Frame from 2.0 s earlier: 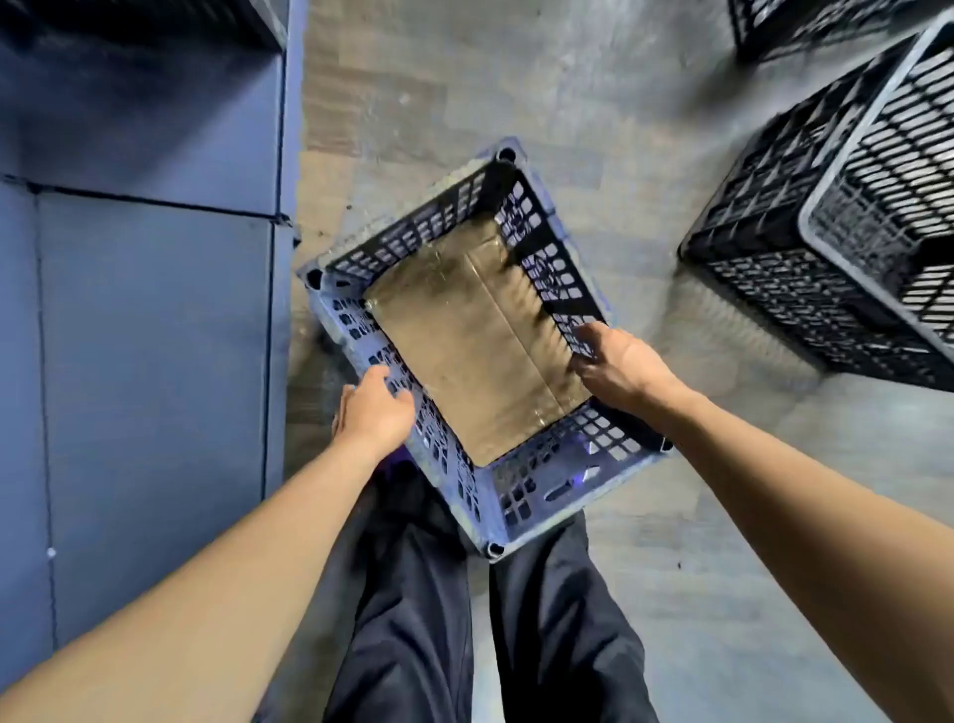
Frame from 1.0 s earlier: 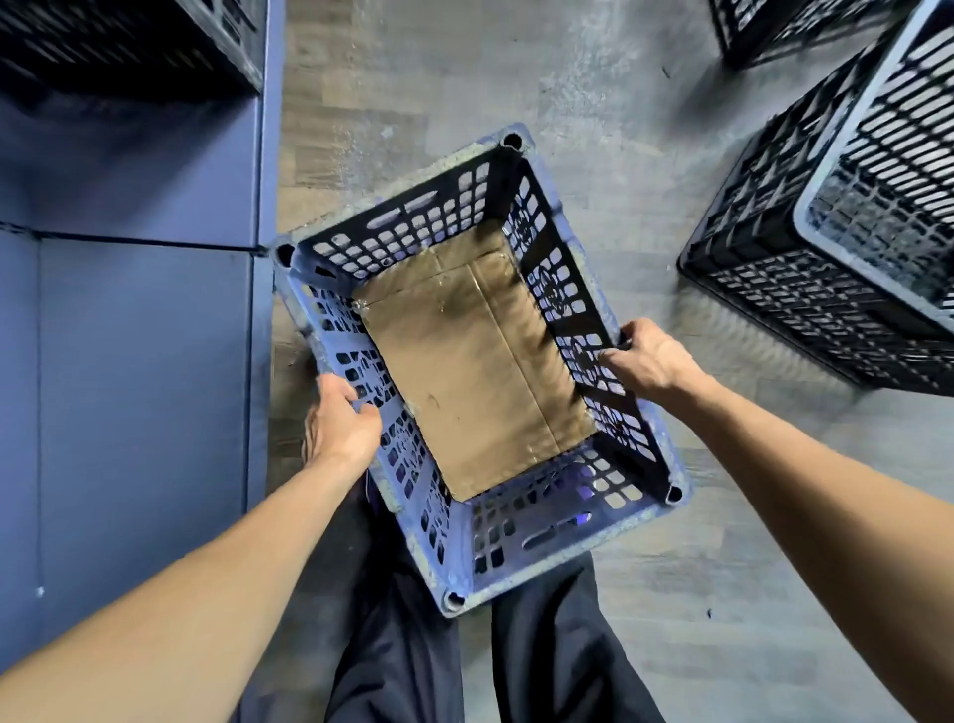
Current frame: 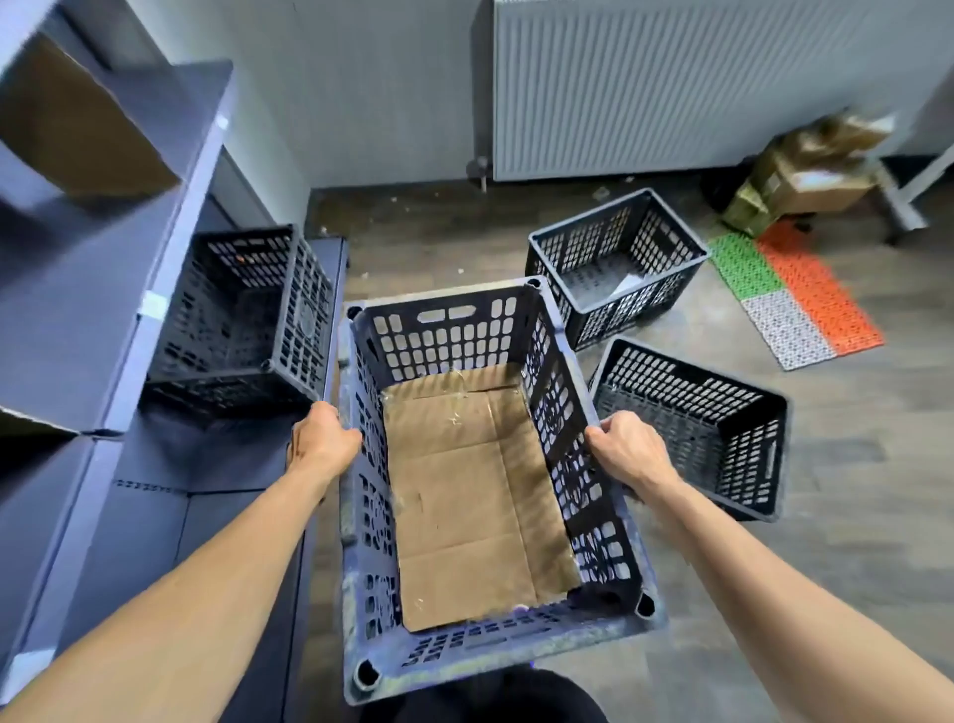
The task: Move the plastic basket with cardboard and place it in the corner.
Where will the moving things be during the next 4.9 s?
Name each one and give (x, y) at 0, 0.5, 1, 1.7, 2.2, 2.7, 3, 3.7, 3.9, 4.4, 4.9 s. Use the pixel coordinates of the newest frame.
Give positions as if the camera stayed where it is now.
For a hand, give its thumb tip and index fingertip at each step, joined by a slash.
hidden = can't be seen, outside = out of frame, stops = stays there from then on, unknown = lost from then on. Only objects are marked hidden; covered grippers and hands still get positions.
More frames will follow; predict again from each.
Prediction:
blue plastic basket lined with cardboard: (484, 489) (424, 409) (404, 309) (433, 186) (391, 132) (382, 87) (401, 64) (380, 39) (370, 38) (365, 35) (378, 77)
left hand: (346, 432)/(334, 430) (298, 345)/(279, 336) (274, 253)/(253, 239) (306, 157)/(297, 148) (288, 102)/(277, 92) (289, 60)/(281, 51) (307, 51)/(299, 40) (302, 43)/(300, 47) (294, 46)/(295, 59) (302, 49)/(304, 61) (339, 105)/(342, 118)
right hand: (594, 435)/(600, 454) (551, 367)/(555, 377) (524, 260)/(527, 265) (521, 131)/(535, 130) (476, 89)/(482, 82) (460, 49)/(464, 60) (462, 26)/(466, 38) outside/(429, 6) outside/(414, 2) outside/(392, 7) (390, 40)/(399, 43)

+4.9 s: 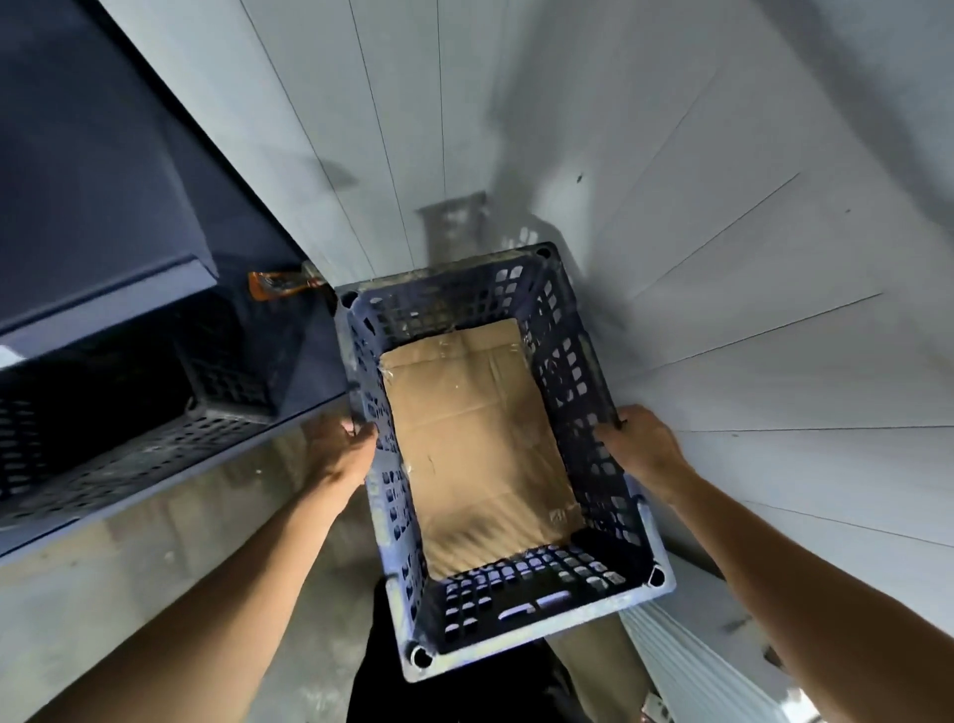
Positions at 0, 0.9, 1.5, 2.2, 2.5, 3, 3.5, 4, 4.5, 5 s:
blue plastic basket lined with cardboard: (484, 452) (486, 423) (493, 427) (490, 424) (494, 422) (501, 413) stops
left hand: (375, 418)/(364, 429) (422, 425)/(409, 430) (456, 427)/(436, 439) (476, 460)/(461, 448) (468, 477)/(466, 459) (446, 487)/(462, 465) (458, 500)/(467, 483) (466, 505)/(475, 490) (453, 555)/(464, 536) (466, 630)/(483, 593)
right hand: (597, 424)/(601, 446) (554, 406)/(558, 405) (557, 405)/(563, 407) (554, 443)/(559, 432) (541, 484)/(543, 479) (460, 529)/(476, 514) (488, 542)/(492, 527) (486, 552)/(496, 531) (495, 605)/(506, 581) (476, 677)/(497, 672)

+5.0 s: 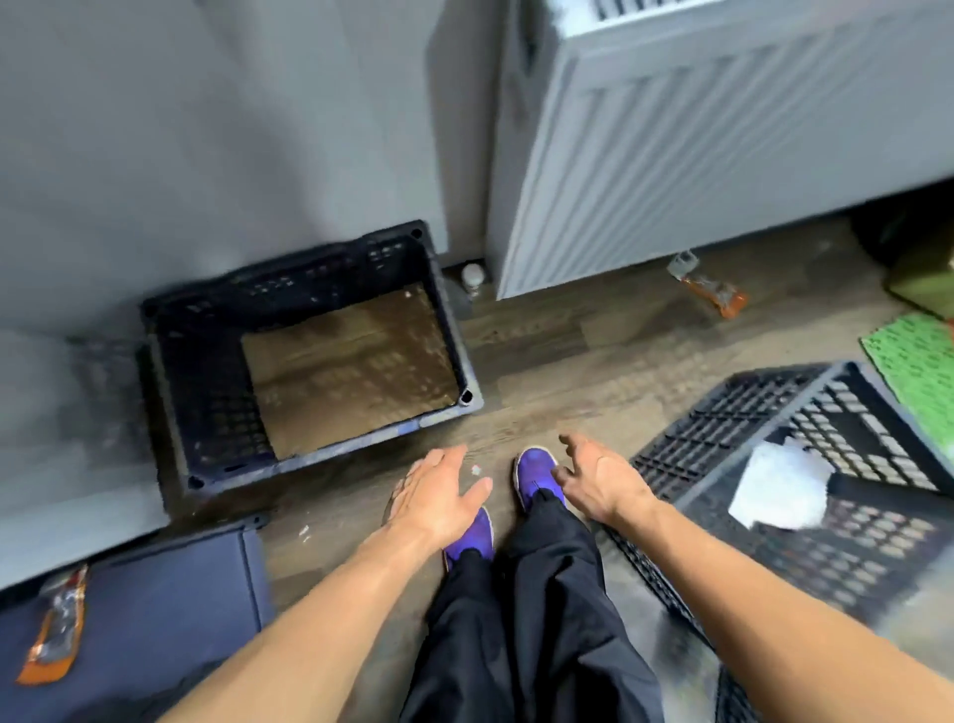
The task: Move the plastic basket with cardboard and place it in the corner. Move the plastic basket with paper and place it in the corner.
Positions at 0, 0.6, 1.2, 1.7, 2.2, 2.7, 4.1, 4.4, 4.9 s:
black plastic basket with white paper: (790, 499) (790, 499) (790, 499) (743, 495) (735, 497) (730, 510) (467, 512) (374, 493) (330, 442)
left hand: (487, 476)/(464, 438) (719, 570)/(692, 518) (858, 583)/(815, 537) (780, 520)/(750, 474) (758, 474)/(735, 455) (765, 483)/(735, 466) outside outside outside
right hand: (557, 469)/(566, 439) (780, 623)/(790, 596) (917, 695)/(912, 667) (871, 649)/(893, 644) (877, 633)/(872, 630) (945, 656)/(948, 679) (831, 659)/(803, 612) (517, 503)/(553, 520) (256, 193)/(314, 213)

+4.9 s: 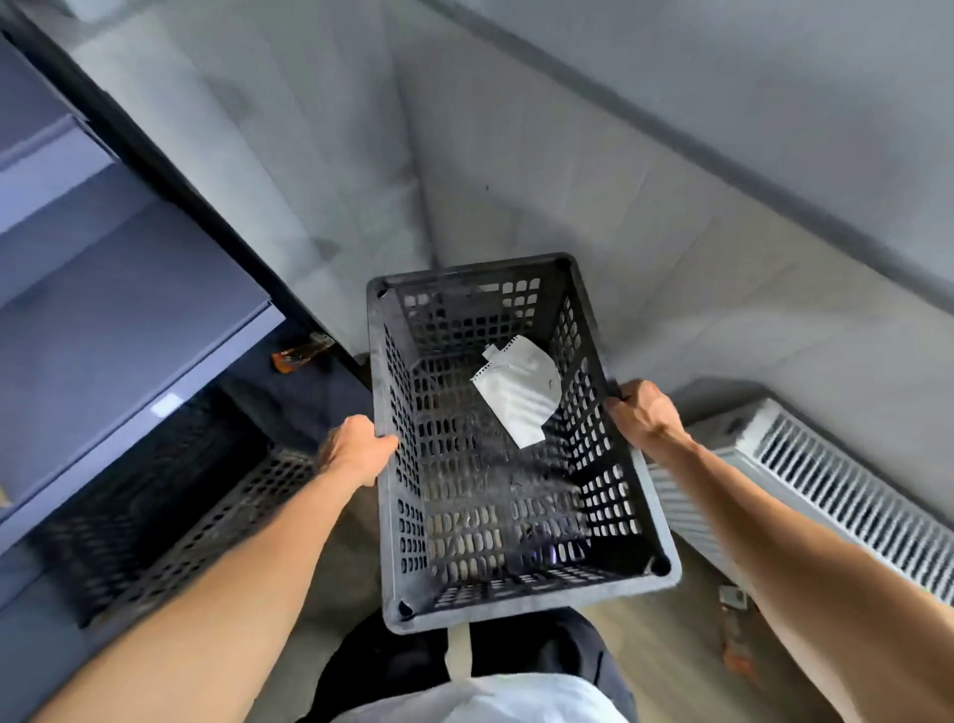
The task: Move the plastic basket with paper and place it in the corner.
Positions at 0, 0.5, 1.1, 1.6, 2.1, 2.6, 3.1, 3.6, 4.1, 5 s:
black plastic basket with white paper: (504, 443) (507, 401) (497, 372) (519, 362) (518, 358) (517, 358) (518, 357) (507, 352) (514, 361) (505, 372)
left hand: (394, 436)/(378, 454) (410, 427)/(404, 443) (422, 406)/(415, 430) (462, 418)/(460, 434) (470, 415)/(466, 423) (477, 423)/(474, 430) (471, 417)/(449, 398) (449, 416)/(454, 392) (470, 431)/(463, 408) (453, 410)/(447, 410)
right hand: (611, 399)/(614, 412) (595, 337)/(595, 343) (567, 311)/(573, 323) (576, 307)/(580, 310) (567, 308)/(575, 314) (567, 321)/(573, 313) (558, 338)/(561, 329) (512, 420)/(512, 422) (502, 460)/(505, 443) (497, 451)/(502, 444)

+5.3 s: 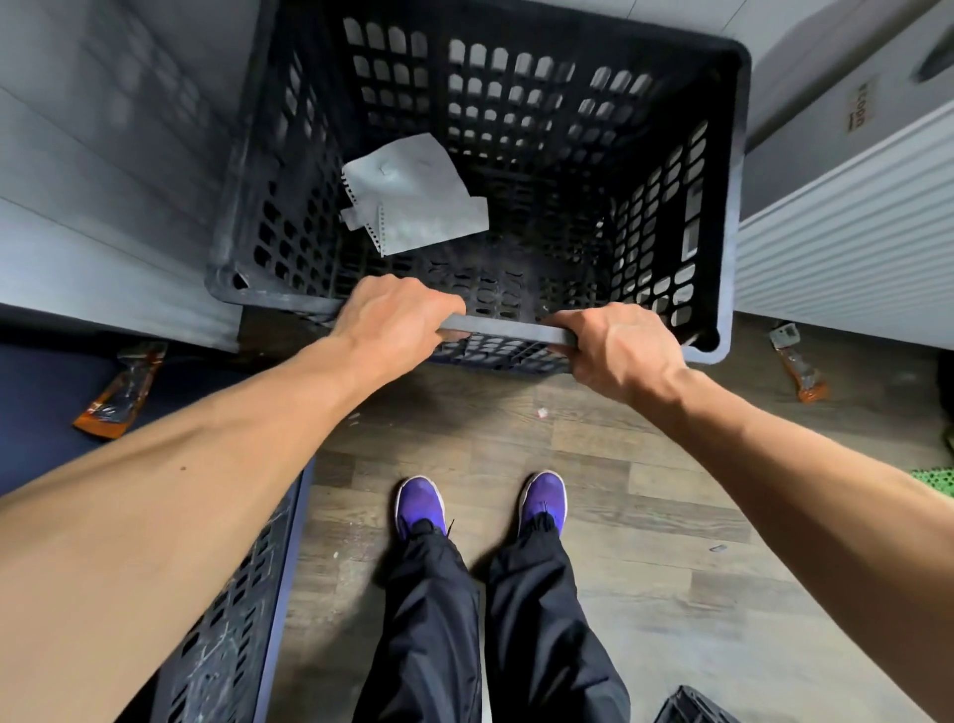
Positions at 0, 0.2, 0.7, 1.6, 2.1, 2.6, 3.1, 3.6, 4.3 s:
black plastic basket with white paper: (484, 194) (478, 190) (491, 193) (481, 209) (486, 223) (486, 208) (486, 218) (480, 236) (468, 226)
left hand: (448, 320)/(459, 315) (426, 307)/(454, 298) (447, 319)/(465, 314) (472, 328)/(467, 316) (473, 325)/(467, 308) (383, 256)/(377, 232) (330, 243)/(310, 201) (343, 236)/(321, 220) (411, 287)/(379, 241)
right hand: (557, 339)/(541, 323) (552, 325)/(547, 313) (563, 334)/(561, 328) (555, 331)/(552, 332) (565, 330)/(561, 332) (590, 308)/(602, 332) (656, 308)/(645, 291) (647, 302)/(633, 296) (633, 317)/(624, 315)

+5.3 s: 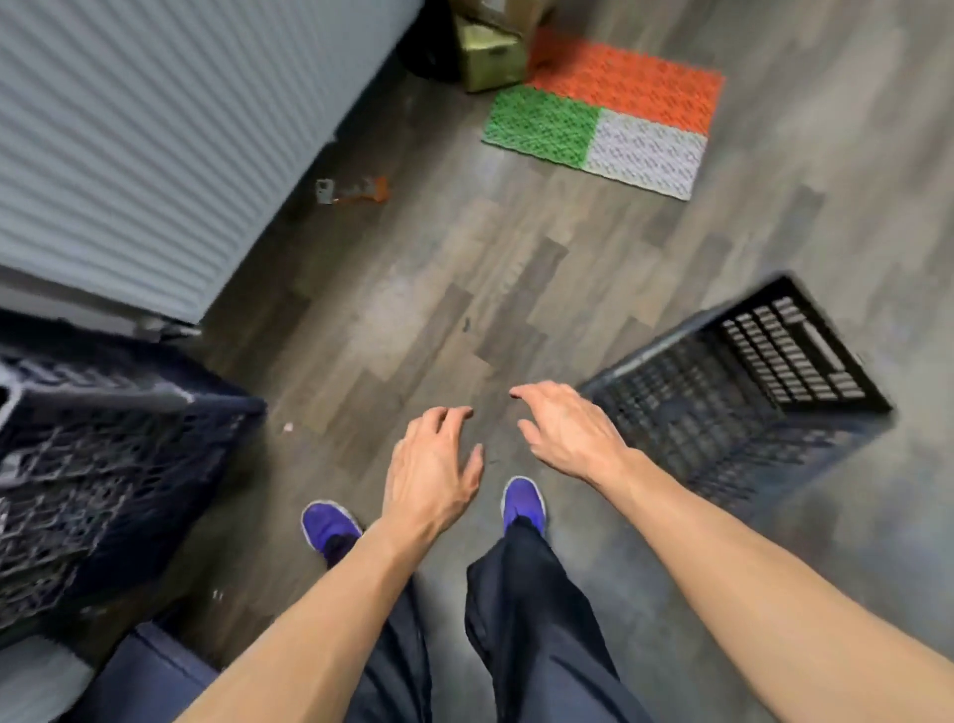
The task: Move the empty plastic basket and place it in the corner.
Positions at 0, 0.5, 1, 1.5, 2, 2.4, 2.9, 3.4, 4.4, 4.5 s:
empty black plastic basket: (730, 410) (730, 410) (730, 410) (730, 410) (734, 412) (721, 430) (756, 459) (746, 422) outside outside
left hand: (480, 446)/(466, 409) (650, 451)/(648, 415) (636, 431)/(646, 404) (657, 396)/(678, 355) (689, 374)/(706, 323) (685, 360)/(678, 347) (679, 357)/(666, 346) (546, 281)/(511, 279) unknown
right hand: (522, 419)/(514, 384) (692, 474)/(695, 444) (704, 517)/(715, 500) (733, 521)/(765, 515) (762, 491)/(783, 499) (796, 512)/(789, 524) (898, 542)/(905, 568) outside outside outside

